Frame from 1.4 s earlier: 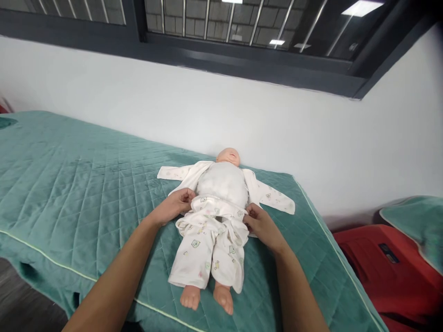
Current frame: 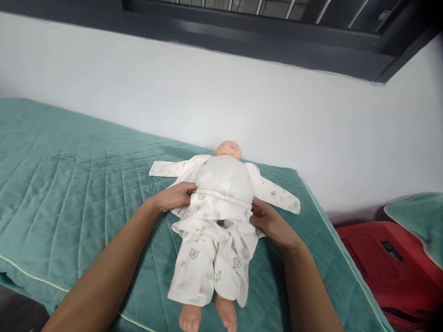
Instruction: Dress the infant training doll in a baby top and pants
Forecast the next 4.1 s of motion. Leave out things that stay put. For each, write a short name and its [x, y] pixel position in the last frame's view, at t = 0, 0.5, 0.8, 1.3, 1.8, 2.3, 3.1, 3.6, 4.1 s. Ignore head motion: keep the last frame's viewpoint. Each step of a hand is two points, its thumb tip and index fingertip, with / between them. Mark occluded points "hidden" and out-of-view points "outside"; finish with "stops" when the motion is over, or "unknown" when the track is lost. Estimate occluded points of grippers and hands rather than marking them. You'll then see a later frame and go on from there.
white printed baby pants: [215, 242] [216, 240] [215, 240] [214, 241] [213, 232] stops
left hand: [198, 204]/[204, 202] [193, 194]/[193, 193] [197, 194]/[196, 189] [204, 196]/[203, 194] [204, 172]/[200, 175] [201, 182]/[196, 184] [197, 191]/[199, 190] [198, 186]/[198, 186] [200, 192]/[208, 191]
right hand: [244, 216]/[235, 196] [253, 207]/[254, 203] [253, 208]/[250, 205] [251, 205]/[249, 205] [248, 191]/[251, 196] [248, 194]/[250, 196] [247, 202]/[249, 204] [250, 198]/[250, 199] [245, 204]/[239, 200]

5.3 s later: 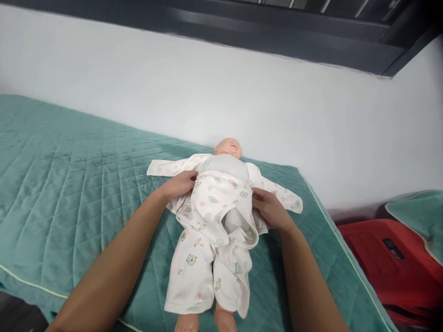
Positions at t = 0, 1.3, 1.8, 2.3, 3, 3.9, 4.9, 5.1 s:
left hand: [201, 186]/[206, 185] [199, 187]/[203, 185] [205, 188]/[210, 183] [209, 186]/[213, 181] [204, 187]/[210, 181] [208, 188]/[215, 178] [202, 180]/[205, 179] [199, 170]/[202, 170]
right hand: [246, 199]/[241, 195] [247, 202]/[237, 194] [249, 197]/[238, 192] [248, 195]/[239, 192] [246, 197]/[241, 195] [247, 194]/[239, 187] [252, 193]/[246, 190] [251, 191]/[248, 187]

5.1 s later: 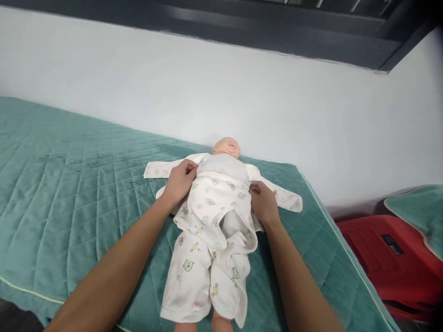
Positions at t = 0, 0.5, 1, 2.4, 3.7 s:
white printed baby pants: [211, 239] [212, 239] [212, 244] [213, 229] [215, 226]
left hand: [196, 170]/[199, 169] [210, 173]/[213, 171] [214, 177]/[211, 178] [218, 163]/[211, 169] [213, 169]/[223, 160]
right hand: [250, 189]/[246, 185] [248, 187]/[248, 183] [240, 188]/[243, 187] [239, 170]/[240, 180] [240, 167]/[232, 163]

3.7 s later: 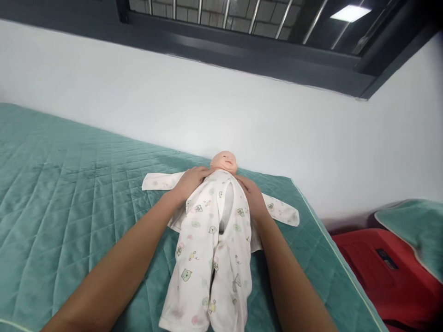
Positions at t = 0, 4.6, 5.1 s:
right hand: [238, 181]/[230, 176] [242, 200]/[237, 199] [242, 200]/[237, 193]

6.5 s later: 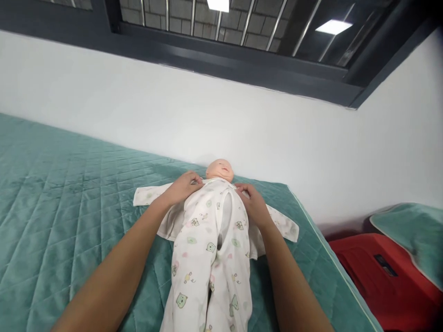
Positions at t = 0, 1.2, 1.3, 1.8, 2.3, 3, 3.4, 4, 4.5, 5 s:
white printed baby pants: [211, 251] [209, 254] [208, 256] [208, 268] [206, 270] [206, 297] [208, 266] [208, 286] [209, 285] [210, 301]
right hand: [237, 190]/[238, 192] [239, 194]/[231, 186] [244, 201]/[237, 191] outside/[232, 316] outside outside outside outside outside outside

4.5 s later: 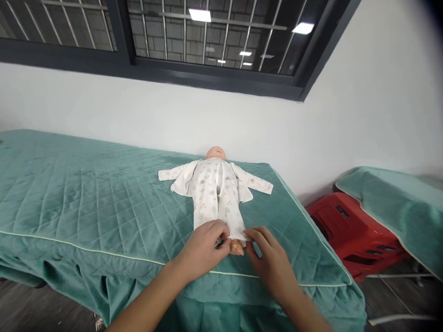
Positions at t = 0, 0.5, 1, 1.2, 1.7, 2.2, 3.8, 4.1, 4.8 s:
white printed baby pants: [216, 196] [217, 201] [216, 201] [216, 199] [214, 197] [215, 197] [218, 208] [218, 202] [216, 203]
left hand: [228, 239]/[227, 241] [221, 247]/[223, 251] [206, 245]/[213, 238] [205, 242]/[211, 237] [207, 237]/[207, 243] [196, 241]/[200, 242] [205, 162]/[206, 161] unknown
right hand: [247, 241]/[241, 235] [253, 256]/[248, 254] [248, 249]/[243, 241] [229, 241]/[223, 233] [215, 237]/[212, 241] [216, 242]/[212, 245] [229, 172]/[227, 168] [224, 159]/[222, 161] [223, 161]/[221, 160]

